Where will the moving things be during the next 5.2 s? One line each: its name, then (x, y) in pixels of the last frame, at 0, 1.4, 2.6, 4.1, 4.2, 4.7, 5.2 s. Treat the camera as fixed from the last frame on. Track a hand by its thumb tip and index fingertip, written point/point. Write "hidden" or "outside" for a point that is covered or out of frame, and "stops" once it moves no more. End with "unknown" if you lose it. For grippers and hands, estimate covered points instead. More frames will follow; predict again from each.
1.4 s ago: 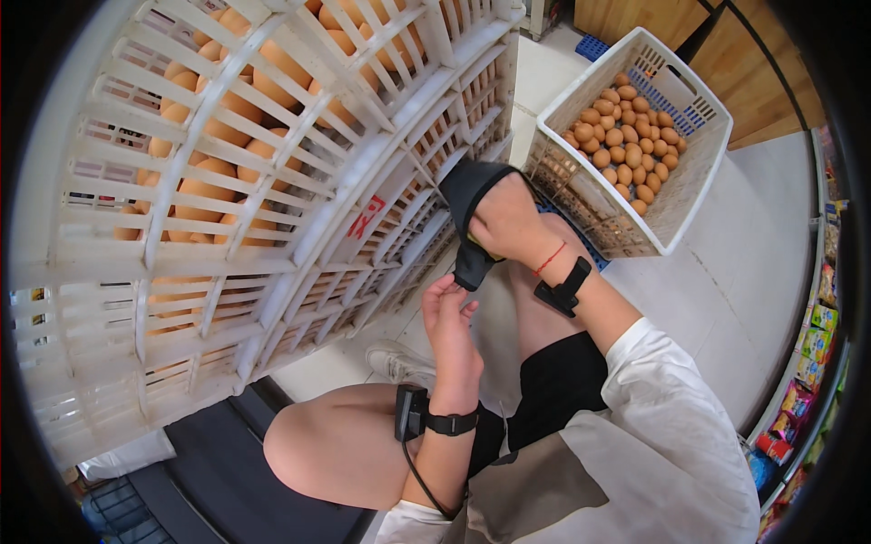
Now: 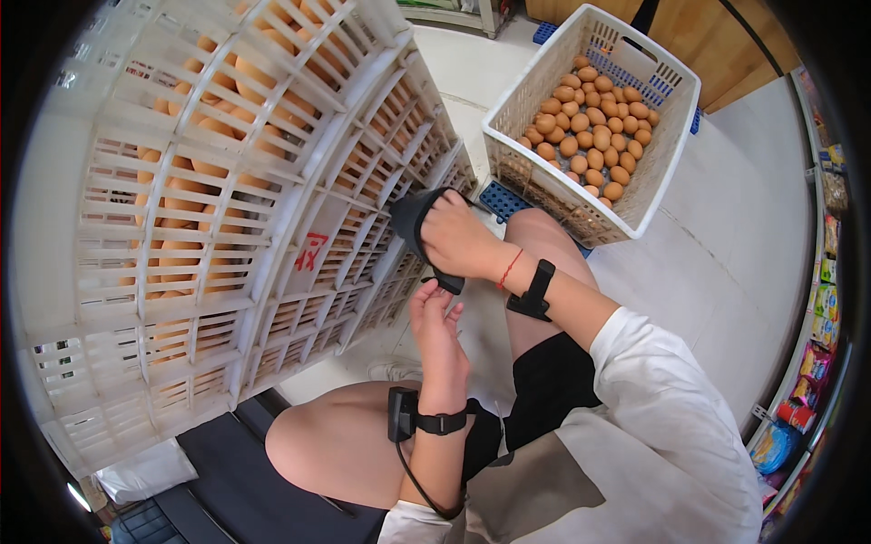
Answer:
dark gray cloth: (415, 228) (435, 256) (606, 173) (465, 160) (490, 164) (502, 127) (422, 172)
left hand: (437, 293)/(432, 280) (361, 464)/(323, 406) (464, 308)/(457, 240) (431, 205)/(416, 179) (441, 214)/(434, 201) (439, 209)/(447, 188) (418, 203)/(412, 190)
right hand: (427, 248)/(434, 244) (537, 141)/(492, 145) (690, 98)/(644, 84) (480, 148)/(463, 138) (511, 115)/(484, 114) (572, 52)/(525, 46) (468, 108)/(473, 99)

